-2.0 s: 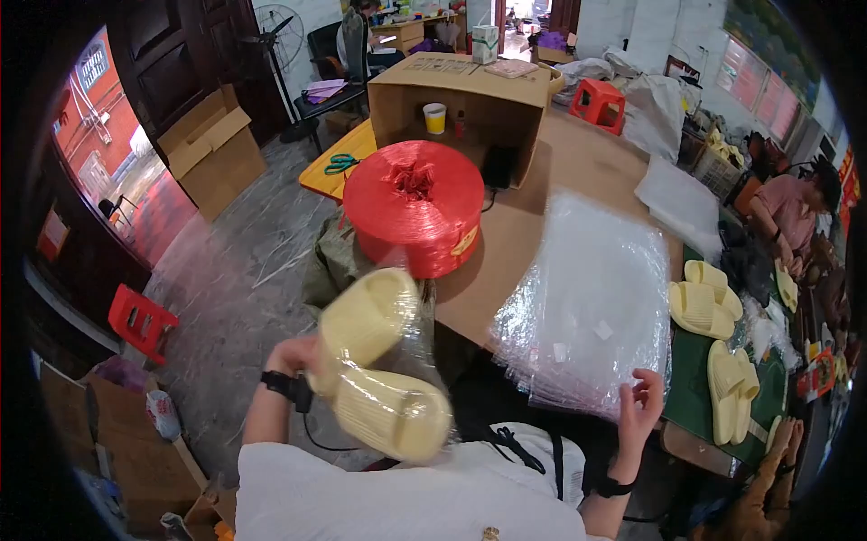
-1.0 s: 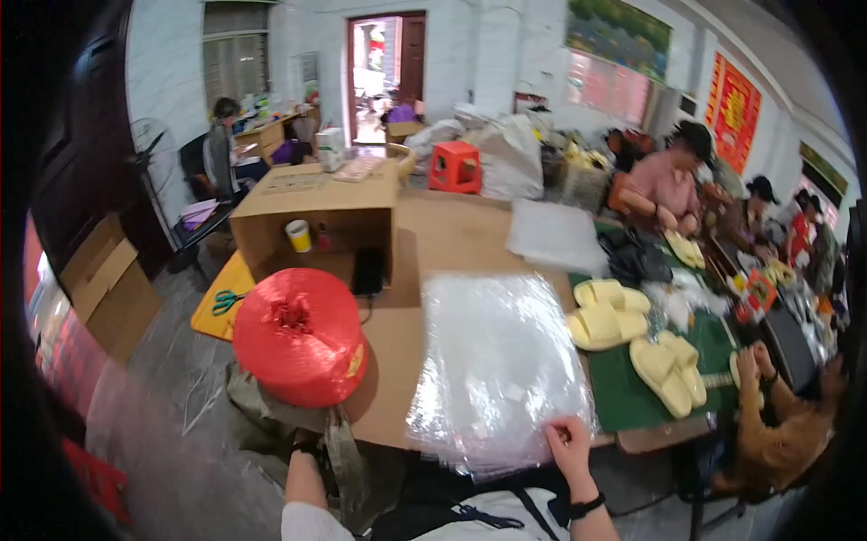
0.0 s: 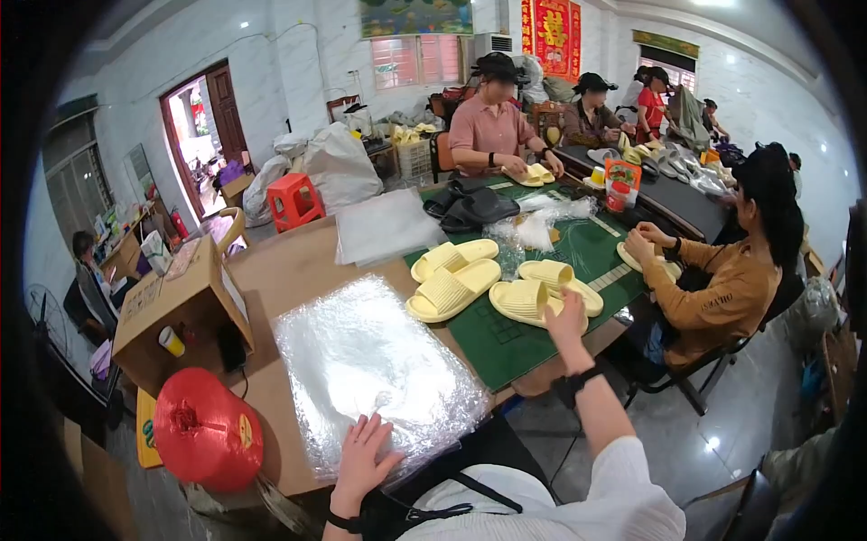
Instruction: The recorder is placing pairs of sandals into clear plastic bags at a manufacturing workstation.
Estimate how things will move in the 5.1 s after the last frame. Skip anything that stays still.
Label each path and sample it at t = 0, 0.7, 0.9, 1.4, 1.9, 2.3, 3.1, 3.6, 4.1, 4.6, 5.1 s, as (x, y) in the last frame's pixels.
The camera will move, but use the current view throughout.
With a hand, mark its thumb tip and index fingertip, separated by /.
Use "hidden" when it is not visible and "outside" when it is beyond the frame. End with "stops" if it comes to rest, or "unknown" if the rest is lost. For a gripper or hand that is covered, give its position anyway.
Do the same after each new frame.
pair of yellow sandals: (545, 295) (535, 333) (534, 338) (537, 366) (522, 386) (517, 390) (466, 430) (406, 397) (362, 379) stops
left hand: (402, 457)/(389, 427) (401, 457)/(388, 430) (404, 459)/(389, 431) (396, 464)/(375, 425) (404, 447)/(393, 428) (416, 455)/(404, 424) (399, 435)/(403, 415) (426, 463)/(440, 434) (350, 470)/(342, 445) (351, 458)/(355, 465) (330, 461)/(337, 458)
right hand: (544, 304)/(556, 292) (540, 328)/(552, 325) (541, 336)/(553, 335) (544, 367)/(542, 361) (532, 390)/(528, 374) (525, 396)/(521, 380) (477, 443)/(488, 434) (415, 403)/(423, 395) (413, 447)/(411, 432) (461, 379)/(463, 376) (466, 391)/(461, 391)

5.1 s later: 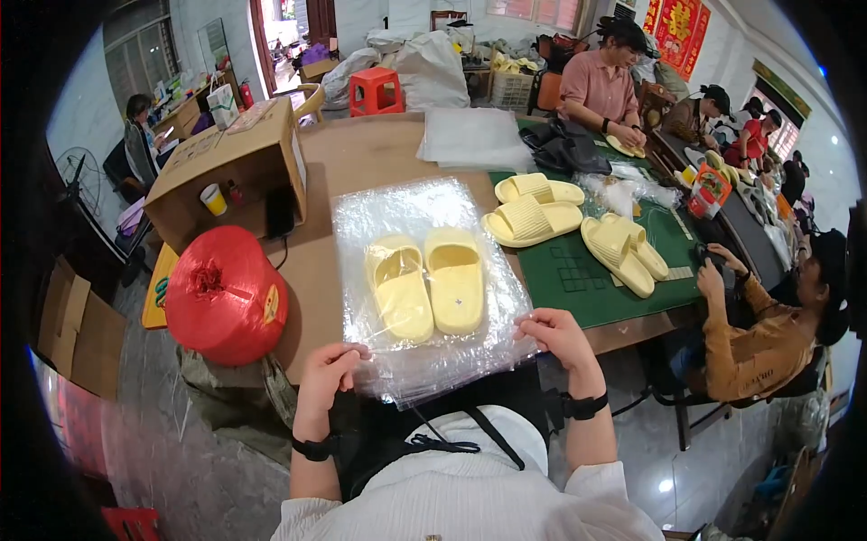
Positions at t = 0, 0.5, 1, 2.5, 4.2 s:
pair of yellow sandals: (427, 284) (442, 278) (440, 260) (407, 275) hidden
clear plastic bag: (431, 287) (442, 285) (443, 278) (411, 280) hidden
left hand: (356, 356)/(365, 354) (363, 343)/(367, 335) (345, 300)/(357, 298) (402, 343)/(399, 322) (290, 397)/(295, 403)
right hand: (524, 326)/(517, 325) (543, 299)/(535, 296) (551, 278)/(543, 275) (464, 345)/(484, 319) (486, 343)/(489, 338)

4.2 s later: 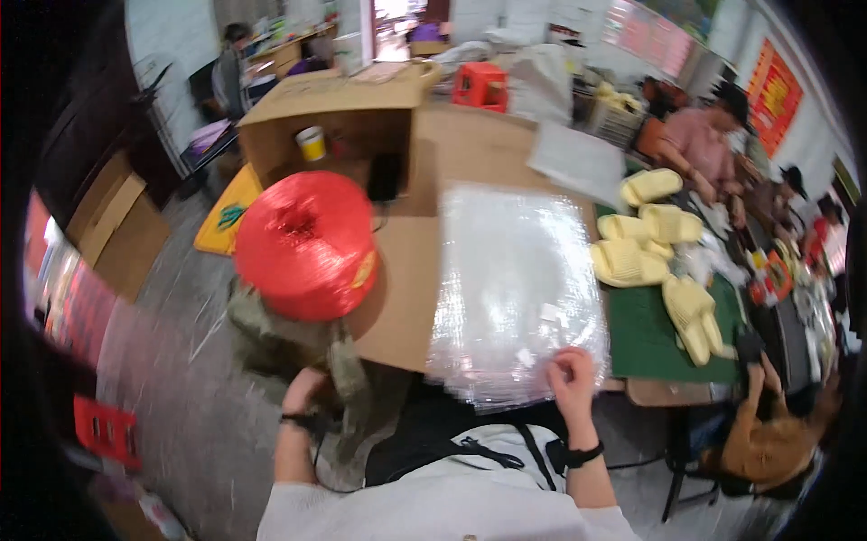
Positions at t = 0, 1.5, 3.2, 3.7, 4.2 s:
pair of yellow sandals: (694, 318) (675, 321) (547, 321) stops
left hand: (327, 366)/(330, 372) (492, 373)/(496, 344) unknown
right hand: (552, 366)/(557, 362) (674, 319)/(682, 322) (546, 317)/(557, 317) stops

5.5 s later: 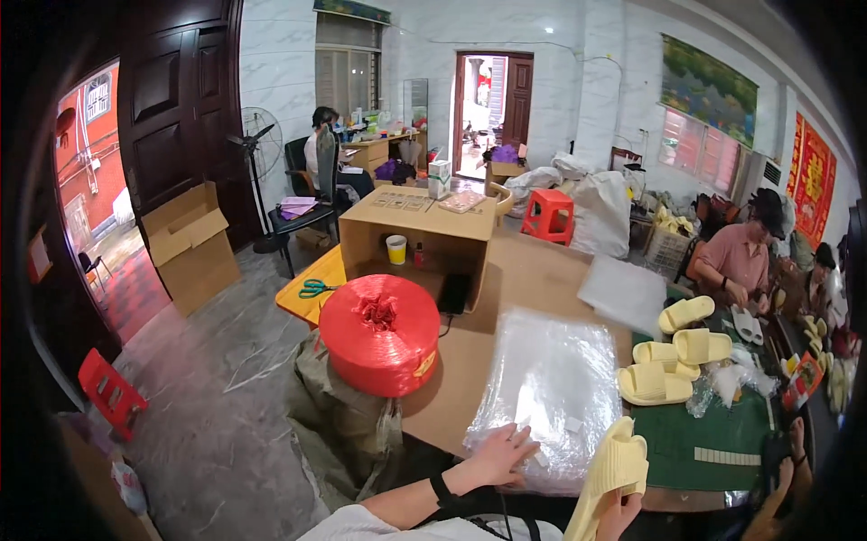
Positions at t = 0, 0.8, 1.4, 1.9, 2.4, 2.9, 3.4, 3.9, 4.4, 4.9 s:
pair of yellow sandals: (610, 480) (625, 487) (582, 493) (574, 438) (559, 400) (559, 401) (559, 401) (567, 400) (569, 415) (557, 417)
clear plastic bag: (549, 392) (549, 399) (557, 400) (566, 405) (565, 402) (560, 408) (556, 408) (565, 410) (568, 421) (561, 422)
left hand: (521, 480)/(537, 442) (528, 425)/(527, 423) (547, 449)/(567, 431) (559, 493)/(592, 478) (505, 479)/(531, 464) (491, 439)/(479, 429) (481, 448)/(470, 448) (476, 423)/(480, 429) (490, 444)/(492, 442) (509, 441)/(513, 426)
right hand: (621, 489)/(622, 491) (621, 497)/(637, 483) (572, 502)/(581, 499) (576, 448)/(583, 447) (544, 422)/(564, 404) (627, 466)/(622, 466) (601, 464)/(598, 467) (628, 447)/(621, 452) (624, 452)/(618, 443) (577, 459)/(591, 442)

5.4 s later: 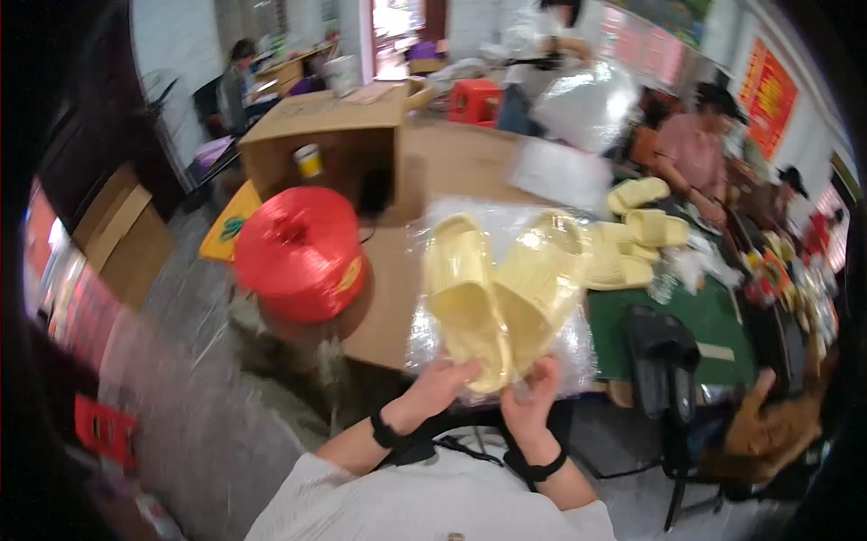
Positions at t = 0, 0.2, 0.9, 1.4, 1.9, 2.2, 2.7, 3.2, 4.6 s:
pair of yellow sandals: (501, 295) (480, 296) (304, 392) (345, 385) (314, 396) (314, 396) (314, 396) hidden hidden
pair of black sandals: (662, 360) (662, 360) (662, 360) (662, 360) (662, 360) (662, 360) (662, 360) (662, 360) (615, 394)
clear plastic bag: (503, 298) (471, 298) (301, 393) (343, 385) (314, 397) (314, 397) (314, 397) hidden hidden
green woven sack: (287, 372) (287, 372) (287, 372) (287, 372) (286, 365) (252, 366) (296, 388) (289, 371) (289, 371)
left hand: (476, 362)/(484, 338) (450, 371)/(454, 342) (300, 402)/(304, 399) (358, 423)/(355, 410) (330, 426)/(330, 426) (230, 390)/(234, 388) (285, 454)/(282, 450) (413, 390)/(416, 369) (489, 371)/(497, 337)
right hand: (508, 377)/(532, 356) (490, 404)/(503, 373) (540, 363)/(541, 360) (550, 369)/(551, 367) (551, 367)/(552, 365) (549, 365)/(549, 364) (541, 365)/(543, 365) (528, 371)/(530, 369) (627, 387)/(639, 389)

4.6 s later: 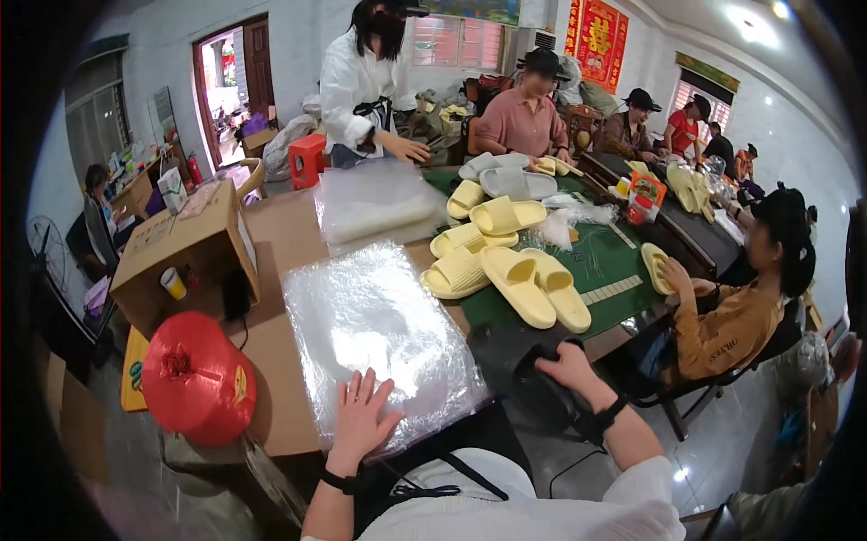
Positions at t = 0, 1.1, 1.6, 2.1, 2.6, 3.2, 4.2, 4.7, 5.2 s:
pair of black sandals: (531, 376) (404, 372) (533, 352) (540, 358) (495, 394) (487, 409) (405, 354) (383, 342) (386, 349)
left hand: (400, 414)/(390, 382) (397, 420)/(387, 390) (402, 421)/(403, 398) (417, 423)/(416, 393) (386, 378)/(396, 372) (404, 389)/(414, 370) (421, 421)/(447, 404) (354, 417)/(360, 397) (366, 419)/(368, 428)
right hand: (539, 364)/(554, 359) (398, 370)/(426, 368) (545, 368)/(549, 357) (555, 370)/(559, 357) (521, 403)/(524, 375) (487, 424)/(500, 418) (414, 375)/(424, 377) (388, 382)/(397, 352) (497, 338)/(491, 351)

